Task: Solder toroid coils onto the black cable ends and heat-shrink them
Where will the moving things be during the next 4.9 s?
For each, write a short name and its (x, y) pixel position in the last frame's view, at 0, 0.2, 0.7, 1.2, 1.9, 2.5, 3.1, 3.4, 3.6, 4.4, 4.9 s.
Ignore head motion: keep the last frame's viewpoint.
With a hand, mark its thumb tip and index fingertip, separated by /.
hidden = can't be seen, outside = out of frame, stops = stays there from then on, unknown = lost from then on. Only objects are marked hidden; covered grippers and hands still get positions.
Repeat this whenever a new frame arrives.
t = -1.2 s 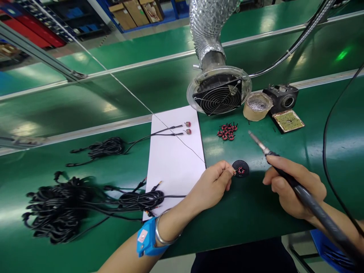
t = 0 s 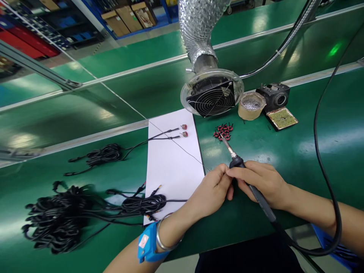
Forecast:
soldering iron: (249, 180) (282, 181) (298, 207) (296, 208) (298, 210) (297, 210) (299, 209) (296, 208) (294, 209) (296, 210) (300, 188)
thin silver solder wire: (149, 121) (148, 120) (149, 123) (150, 124) (151, 127) stops
right hand: (242, 176)/(229, 172) (263, 176)/(252, 168) (279, 202)/(268, 191) (278, 202)/(265, 193) (280, 205)/(268, 195) (280, 205)/(267, 194) (281, 204)/(269, 194) (279, 203)/(267, 192) (276, 203)/(264, 193) (280, 204)/(267, 194) (275, 181)/(270, 168)

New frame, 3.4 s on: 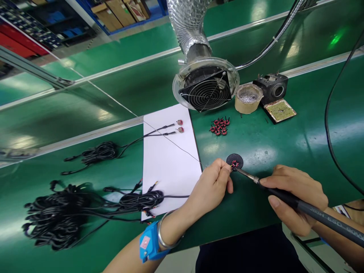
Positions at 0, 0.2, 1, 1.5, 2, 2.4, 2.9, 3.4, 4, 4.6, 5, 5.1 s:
soldering iron: (292, 200) (290, 201) (292, 201) (296, 180) (280, 182) (290, 211) (291, 209) (292, 205) (255, 168) (251, 177) stops
left hand: (229, 164)/(228, 177) (229, 165)/(229, 177) (230, 167)/(230, 178) (230, 166)/(229, 177) (230, 165)/(229, 176) (230, 167)/(230, 177) (231, 167)/(230, 177) (231, 167)/(230, 178) (230, 165)/(229, 179) (234, 168)/(232, 180) (231, 165)/(230, 176) (231, 165)/(230, 177)
right hand: (275, 196)/(262, 185) (272, 196)/(260, 185) (276, 197)/(263, 187) (271, 174)/(266, 160) (258, 176)/(246, 164) (274, 202)/(259, 194) (273, 200)/(260, 192) (277, 198)/(264, 188) (241, 166)/(234, 165) (240, 170)/(229, 173) (242, 170)/(231, 168) (242, 169)/(231, 168)

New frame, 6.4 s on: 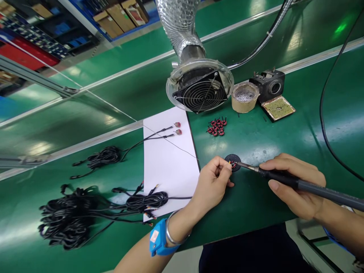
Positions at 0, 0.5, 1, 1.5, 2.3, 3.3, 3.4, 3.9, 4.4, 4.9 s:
soldering iron: (290, 180) (289, 184) (291, 192) (291, 193) (279, 131) (256, 157) (258, 158) (257, 162) (259, 162) (260, 164)
red toroid coil: (233, 165) (233, 165) (233, 165) (233, 165) (232, 165) (245, 172) (245, 171) (246, 173) (248, 175) (245, 180)
thin silver solder wire: (143, 126) (144, 126) (144, 125) (145, 126) (138, 127) (139, 113) (138, 113) (138, 114) (142, 113) (147, 109)
left hand: (232, 164)/(230, 171) (232, 164)/(230, 171) (233, 165)/(230, 172) (233, 164)/(230, 171) (235, 174)/(228, 167) (232, 175)/(234, 173) (232, 174)/(235, 173) (232, 176)/(238, 174) (232, 177)/(237, 178) (232, 181)/(237, 180)
right hand: (272, 178)/(263, 170) (272, 182)/(259, 174) (276, 189)/(260, 179) (275, 189)/(260, 179) (262, 130)/(254, 121) (245, 176)/(239, 155) (243, 172)/(238, 157) (244, 170)/(236, 161) (248, 177)/(234, 162) (256, 182)/(238, 166)

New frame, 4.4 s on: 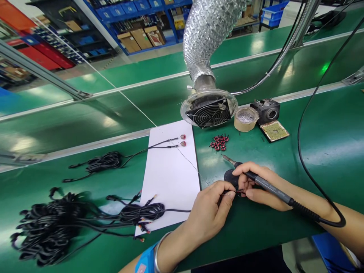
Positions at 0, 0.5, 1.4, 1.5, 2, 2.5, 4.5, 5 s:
soldering iron: (257, 179) (258, 181) (256, 180) (257, 180) (256, 184) (258, 184) (256, 155) (188, 151)
coiled black cable: (142, 212) (140, 213) (142, 213) (142, 213) (141, 213) (140, 214) (128, 213) (103, 166)
thin silver solder wire: (156, 126) (162, 123) (159, 123) (159, 124) (161, 123) (163, 122) (122, 131) (101, 122)
left hand: (231, 192)/(235, 194) (231, 196)/(236, 195) (232, 196)/(237, 194) (233, 197)/(238, 194) (234, 196)/(237, 195) (236, 197)/(238, 195) (131, 222)/(129, 207) (98, 173)/(101, 166)
right hand: (247, 193)/(234, 177) (253, 199)/(238, 182) (246, 194)/(235, 179) (245, 194)/(235, 179) (247, 198)/(235, 184) (243, 193)/(235, 177) (241, 169)/(241, 161) (184, 147)/(174, 149)

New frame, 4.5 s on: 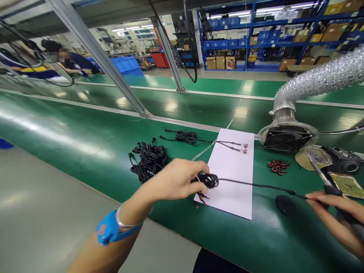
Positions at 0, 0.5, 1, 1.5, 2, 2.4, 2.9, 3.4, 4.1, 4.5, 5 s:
soldering iron: (336, 196) (244, 159) (246, 159) (320, 191) (291, 177) (302, 213) (303, 212) (313, 221) (314, 214) (318, 214) (303, 215)
coiled black cable: (205, 180) (183, 139) (183, 142) stops
thin silver solder wire: (227, 127) (200, 113) (204, 118) (242, 125) (258, 117) (251, 118) (234, 130) (241, 129) (241, 130) (243, 129) (244, 129)
left hand: (208, 188)/(205, 177) (181, 143)/(183, 139) (186, 146)/(188, 144) (231, 172)/(230, 174) (265, 197)/(265, 198) (270, 208)/(274, 203) (269, 213)/(277, 203) (277, 209)/(274, 213) (288, 211)/(277, 219) (281, 210)/(278, 219) (282, 199)/(272, 206)
right hand: (310, 201)/(312, 194) (242, 154)/(234, 152) (242, 157)/(236, 152) (304, 185)/(300, 179) (281, 177)/(285, 178) (286, 209)/(290, 210) (288, 210)/(292, 210) (292, 214)/(299, 217) (297, 212)/(301, 212) (298, 210)/(302, 211) (296, 207)/(285, 206)

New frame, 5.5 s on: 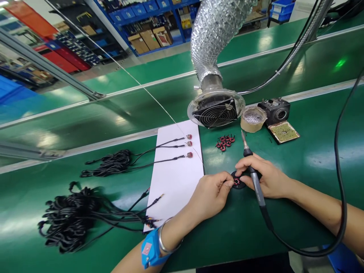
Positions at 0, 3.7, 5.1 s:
soldering iron: (253, 169) (266, 169) (252, 177)
coiled black cable: hidden (124, 234) (145, 238)
thin silver solder wire: (172, 119) (152, 122) (147, 107)
left hand: (231, 182)/(231, 191) (139, 220)/(143, 223) (230, 181)/(231, 196)
right hand: (245, 177)/(238, 169) (247, 172)/(241, 166) (236, 182)/(232, 174)

